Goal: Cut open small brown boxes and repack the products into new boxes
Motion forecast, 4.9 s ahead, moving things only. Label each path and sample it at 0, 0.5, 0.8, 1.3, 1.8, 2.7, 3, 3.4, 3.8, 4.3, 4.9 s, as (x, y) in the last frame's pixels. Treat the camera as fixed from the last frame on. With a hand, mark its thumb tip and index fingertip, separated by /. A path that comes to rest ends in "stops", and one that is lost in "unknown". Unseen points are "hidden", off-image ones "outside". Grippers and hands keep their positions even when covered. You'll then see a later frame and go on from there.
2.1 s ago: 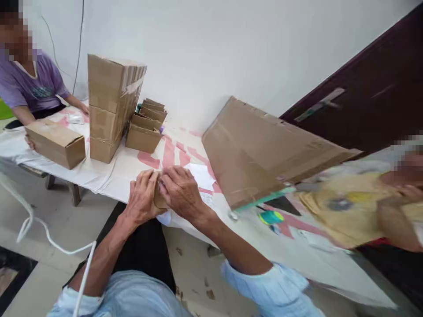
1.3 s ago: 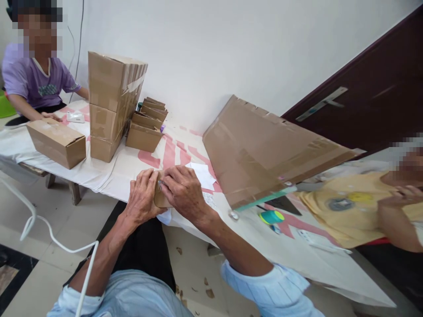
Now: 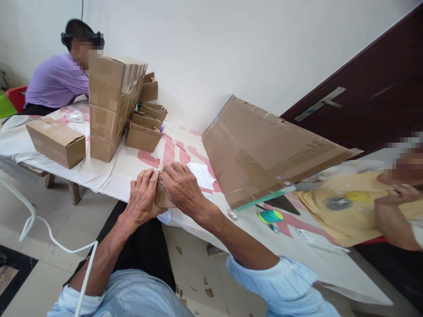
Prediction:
small brown cardboard box: (162, 195) (162, 195) (162, 195) (162, 195) (163, 195) (162, 194) (162, 194) (163, 194) (168, 185) (142, 177) (139, 175)
small white label: hidden hidden hidden hidden hidden hidden (162, 186) (162, 187) (192, 167) (212, 181) (214, 195)
left hand: (164, 206)/(161, 172) (164, 206)/(162, 172) (164, 205)/(161, 172) (164, 206)/(161, 172) (164, 206)/(162, 172) (163, 204)/(160, 171) (163, 206)/(162, 171) (163, 205)/(161, 172) (157, 203)/(153, 168) (130, 189)/(120, 162) (131, 186)/(120, 163)
right hand: (163, 177)/(161, 180) (160, 177)/(160, 180) (164, 176)/(161, 180) (162, 177)/(160, 180) (163, 177)/(160, 181) (160, 183)/(157, 181) (161, 179)/(159, 183) (164, 180)/(162, 186) (192, 172)/(192, 178) (213, 181)/(212, 185) (213, 194)/(213, 197)

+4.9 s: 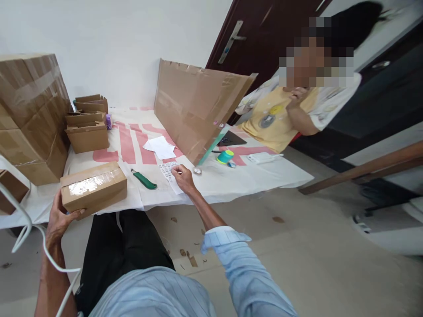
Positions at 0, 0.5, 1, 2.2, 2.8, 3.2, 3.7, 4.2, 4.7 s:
small white label: (172, 170) (180, 176) (183, 176) hidden hidden hidden hidden hidden hidden
right hand: (171, 170)/(173, 172) (179, 176)/(180, 178) (180, 176)/(180, 177) (174, 177)/(173, 179) stops

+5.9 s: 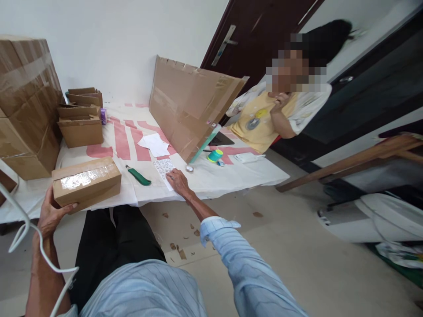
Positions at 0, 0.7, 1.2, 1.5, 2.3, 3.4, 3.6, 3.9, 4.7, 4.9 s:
small brown cardboard box: (87, 184) (88, 185) (88, 185) (88, 185) (88, 184) (87, 182) (88, 182) (89, 183) (104, 190) (106, 191)
left hand: (80, 202)/(64, 184) (78, 204)/(61, 180) (78, 203)/(61, 180) (79, 204)/(61, 180) (77, 204)/(61, 180) (76, 200)/(63, 184) (76, 202)/(64, 183) (75, 202)/(56, 177) (87, 212)/(66, 180) (89, 215)/(68, 182)
right hand: (167, 176)/(164, 177) (172, 178)/(166, 175) (168, 179)/(165, 180) (169, 180)/(164, 180) (170, 180)/(166, 181) (169, 179)/(165, 176) (169, 179)/(165, 177) (169, 180)/(165, 177) (136, 177)/(131, 174) (136, 177)/(134, 175)

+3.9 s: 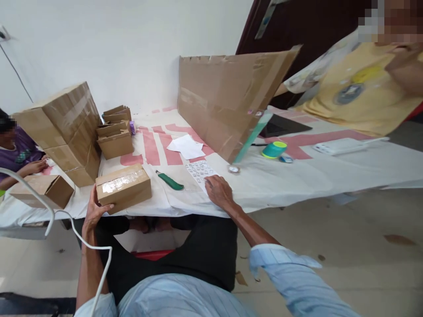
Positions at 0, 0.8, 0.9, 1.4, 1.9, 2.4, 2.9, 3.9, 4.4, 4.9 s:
small brown cardboard box: (124, 188) (137, 193) (139, 193) (139, 194) (141, 195) (142, 197) (138, 194) (135, 191) (133, 184) (140, 180)
green utility knife: (170, 181) (170, 181) (170, 181) (173, 179) (144, 176) (135, 179) (153, 168) (165, 163) (171, 171) (181, 183)
left hand: (114, 204)/(100, 183) (123, 212)/(106, 185) (125, 215)/(108, 187) (124, 211)/(112, 192) (125, 209)/(117, 190) (127, 210)/(117, 190) (123, 207)/(114, 189) (119, 204)/(112, 184) (118, 196)/(107, 175) (117, 186)/(110, 171)
right hand: (207, 183)/(203, 180) (165, 180)/(161, 178) (166, 181)/(165, 179) (175, 182)/(175, 181) (142, 176)/(146, 179) (131, 180)/(138, 182) (147, 169)/(156, 167) (170, 162)/(176, 163) (177, 176)/(175, 174) (161, 167)/(158, 160)

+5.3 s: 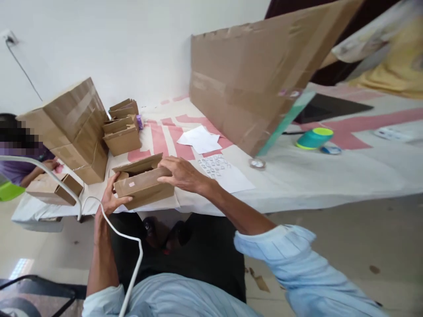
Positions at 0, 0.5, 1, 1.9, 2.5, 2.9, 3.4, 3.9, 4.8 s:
small brown cardboard box: (143, 181) (141, 190) (138, 190) (140, 188) (140, 187) (138, 180) (125, 168) stops
yellow snack box: hidden (135, 193) (135, 193) (140, 191) (142, 183) (134, 164) (133, 169) (125, 174) (156, 188)
left hand: (132, 197)/(120, 173) (124, 210)/(117, 182) (130, 205)/(118, 180) (130, 203)/(115, 177) (127, 205)/(114, 176) (124, 190)/(113, 165) (105, 171)/(104, 163) (118, 186)/(117, 178) (157, 200)/(156, 195)
right hand: (159, 177)/(158, 172) (167, 199)/(156, 195) (153, 191)/(146, 192) (159, 184)/(157, 182) (158, 183)/(154, 176) (151, 159)/(145, 149) (151, 156)/(149, 148) (154, 154)/(154, 139) (171, 183)/(169, 169)

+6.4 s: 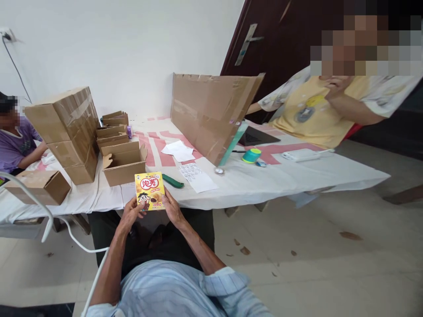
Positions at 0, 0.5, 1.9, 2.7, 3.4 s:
small brown cardboard box: (124, 164) (124, 164) (129, 170) (142, 191) (140, 183)
yellow snack box: (150, 191) (150, 192) (167, 152) (143, 149) (124, 145)
left hand: (146, 201)/(145, 200) (146, 202)/(145, 200) (114, 179)/(112, 158) (121, 202)/(112, 179) (123, 198)/(109, 176)
right hand: (161, 194)/(160, 183) (160, 194)/(158, 184) (165, 163)/(170, 162) unknown

